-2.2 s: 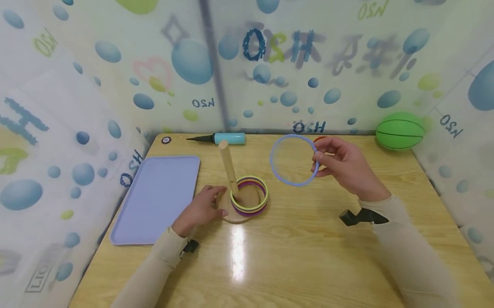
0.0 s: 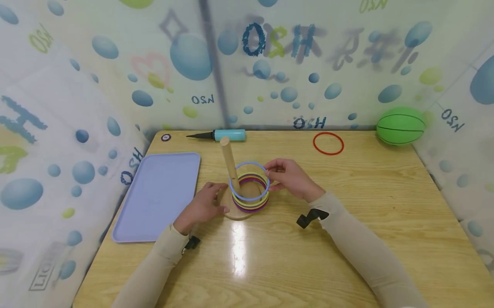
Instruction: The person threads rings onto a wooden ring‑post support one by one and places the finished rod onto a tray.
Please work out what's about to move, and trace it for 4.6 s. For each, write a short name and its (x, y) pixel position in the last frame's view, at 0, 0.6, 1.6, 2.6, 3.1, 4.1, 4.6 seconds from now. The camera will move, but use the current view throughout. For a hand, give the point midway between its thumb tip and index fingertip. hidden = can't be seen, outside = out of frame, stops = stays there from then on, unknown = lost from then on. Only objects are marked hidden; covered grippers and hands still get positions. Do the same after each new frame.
right hand: (261, 171) (260, 178) (267, 175) (308, 148) (323, 139) (337, 144) (332, 147)

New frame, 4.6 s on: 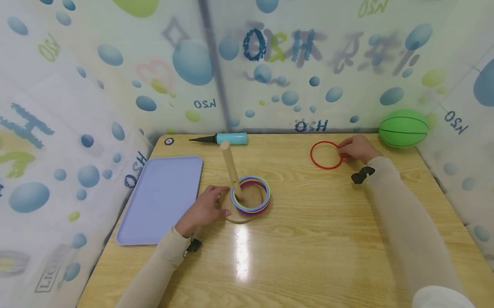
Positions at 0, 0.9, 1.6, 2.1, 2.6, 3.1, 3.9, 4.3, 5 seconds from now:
red ring: (326, 155) (308, 152) (287, 148) (259, 147) (235, 157) (243, 170) (249, 189) stops
right hand: (334, 149) (319, 145) (299, 139) (274, 137) (250, 146) (254, 161) (258, 178) stops

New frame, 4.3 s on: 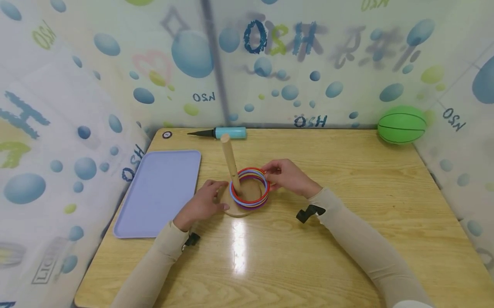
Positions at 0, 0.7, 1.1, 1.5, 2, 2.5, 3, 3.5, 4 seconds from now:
wooden ring post with round base: (236, 182) (236, 182) (236, 182) (236, 182) (236, 182) (235, 182) (235, 183) (235, 183) (239, 172)
lavender plastic tray: (160, 192) (160, 192) (160, 192) (160, 192) (160, 192) (160, 192) (160, 192) (168, 192) (179, 191)
left hand: (223, 194) (223, 193) (216, 190) (190, 181) (151, 180) (128, 193) (123, 197) (131, 197) (142, 196)
right hand: (258, 174) (261, 173) (255, 168) (242, 165) (228, 167) (222, 172) (223, 173) (224, 173) (227, 162)

